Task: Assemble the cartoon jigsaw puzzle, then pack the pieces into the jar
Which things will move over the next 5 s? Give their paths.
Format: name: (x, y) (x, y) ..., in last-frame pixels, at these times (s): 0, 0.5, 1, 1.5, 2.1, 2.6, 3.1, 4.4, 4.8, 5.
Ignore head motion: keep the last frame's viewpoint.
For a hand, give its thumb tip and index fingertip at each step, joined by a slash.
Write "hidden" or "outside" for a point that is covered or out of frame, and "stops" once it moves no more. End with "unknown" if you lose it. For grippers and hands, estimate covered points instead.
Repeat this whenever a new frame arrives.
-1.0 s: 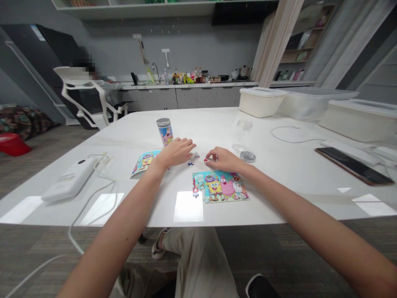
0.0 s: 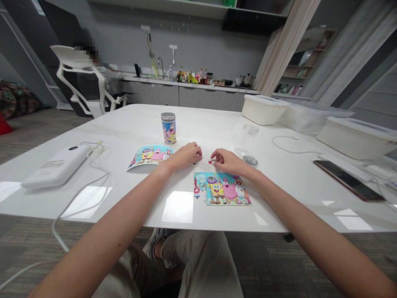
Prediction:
pale pink puzzle piece: (201, 157) (201, 158) (207, 156) (206, 153) (199, 177) (201, 188) (201, 191) stops
left hand: (200, 158)/(200, 158) (200, 159)/(201, 158) (208, 158)/(207, 158) (206, 155)/(201, 159) (199, 182)/(197, 176) (199, 186)/(197, 178) stops
right hand: (215, 164)/(212, 160) (213, 162)/(210, 158) (206, 158)/(209, 158) (206, 157)/(204, 155) (204, 178)/(201, 178) (205, 189)/(202, 188) (203, 193)/(200, 193) (202, 196)/(199, 195) stops

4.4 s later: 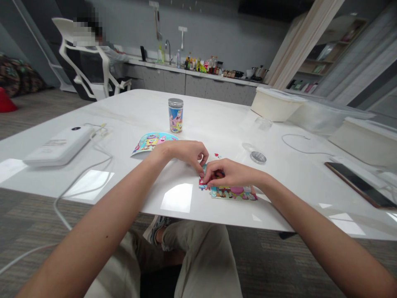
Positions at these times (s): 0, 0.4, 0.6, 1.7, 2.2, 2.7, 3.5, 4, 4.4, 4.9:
red and white puzzle piece: (216, 155) (216, 155) (216, 155) (216, 155) (216, 155) (216, 155) (216, 155) (220, 146) (219, 146) (214, 149)
left hand: (203, 177)/(201, 169) (203, 177)/(201, 169) (203, 177)/(201, 169) (203, 176)/(202, 170) (202, 175)/(202, 170) (204, 175)/(202, 169) (207, 182)/(216, 173) (208, 178)/(217, 170) (211, 154)/(210, 155) (214, 148)/(212, 150)
right hand: (207, 187)/(204, 186) (207, 187)/(204, 186) (207, 188)/(204, 187) (206, 186)/(205, 186) (207, 182)/(204, 184) (210, 169)/(206, 172) (217, 156)/(218, 156) (220, 148)/(219, 147) (219, 146)/(220, 146) (215, 150)/(217, 148)

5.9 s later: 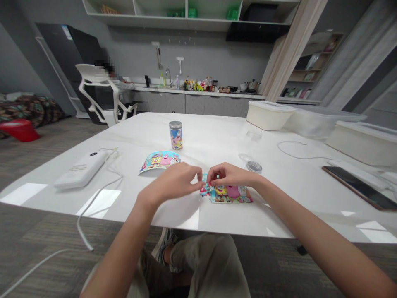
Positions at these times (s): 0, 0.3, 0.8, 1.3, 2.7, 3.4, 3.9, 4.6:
red and white puzzle piece: (209, 184) (206, 192) (206, 192) (207, 195) (206, 193) hidden hidden hidden
dark blue puzzle piece: hidden (197, 168) (197, 168) (197, 168) (197, 168) (197, 173) (197, 177) (197, 189)
left hand: (203, 183)/(200, 183) (203, 209)/(208, 209) (202, 210)/(210, 201) (203, 211)/(207, 209) (201, 209)/(209, 203) (198, 169)/(197, 168) (196, 178)/(196, 178) (199, 195)/(203, 191)
right hand: (210, 186)/(208, 185) (208, 193)/(206, 193) (209, 194)/(207, 195) (207, 196)/(206, 196) (216, 165)/(216, 167) (241, 168)/(236, 166) (241, 168)/(236, 166) (233, 174)/(228, 173)

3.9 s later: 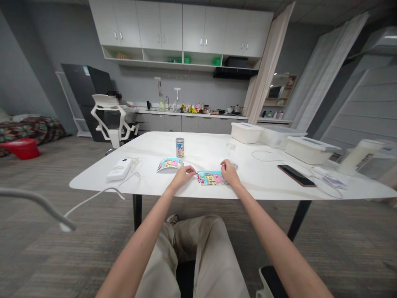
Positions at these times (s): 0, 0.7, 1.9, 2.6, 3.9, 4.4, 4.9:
dark blue puzzle piece: (195, 173) (196, 179) (200, 183) (200, 183) (199, 184) hidden hidden
left hand: (195, 173)/(195, 174) (197, 182)/(200, 181) (199, 190)/(204, 188) (198, 190)/(203, 188) (197, 189)/(200, 182) (197, 189)/(193, 177) (182, 175)/(181, 175)
right hand: (224, 167)/(221, 165) (219, 171)/(216, 170) (214, 179)/(207, 179) (214, 180)/(208, 179) (219, 168)/(217, 170) (216, 171)/(214, 172) (219, 173)/(216, 176)

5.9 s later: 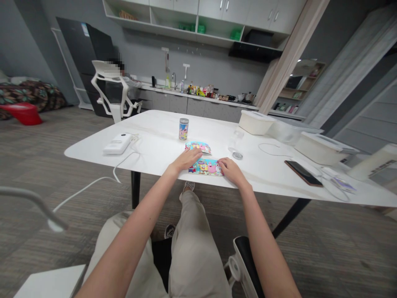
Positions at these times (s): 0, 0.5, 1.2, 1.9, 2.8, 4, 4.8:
curled cartoon reference picture: (198, 148) (199, 149) (214, 144) (206, 148) (205, 149) stops
black smartphone: (303, 173) (303, 173) (303, 173) (303, 173) (303, 173) (296, 168) (255, 151)
left hand: (198, 157)/(203, 156) (200, 155)/(203, 149) (196, 148)/(195, 143) (196, 148)/(190, 148) (192, 152)/(188, 150) (195, 155)/(195, 156) (199, 152)/(201, 148)
right hand: (219, 162)/(215, 164) (221, 160)/(217, 158) (218, 147)/(219, 146) unknown

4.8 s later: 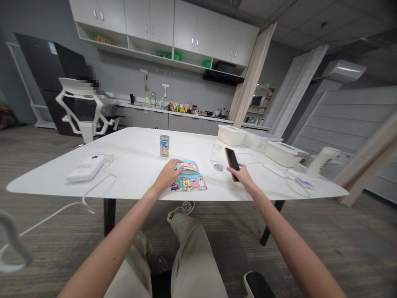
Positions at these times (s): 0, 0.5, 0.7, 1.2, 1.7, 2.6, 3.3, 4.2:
black smartphone: (233, 163) (204, 162) (203, 163) (202, 165) (202, 164) (222, 165) (266, 176) (270, 177)
left hand: (182, 168)/(184, 164) (190, 178)/(196, 166) (192, 179)/(197, 167) (192, 179)/(196, 165) (193, 182)/(196, 167) (178, 173)/(182, 169) (176, 175)/(181, 171) (176, 172)/(178, 169)
right hand: (227, 168)/(236, 165) (195, 173)/(210, 162) (195, 173)/(210, 162) (204, 172)/(208, 162) (196, 175)/(208, 163) (213, 169)/(225, 166) (261, 179)/(271, 181) (195, 166)/(194, 165)

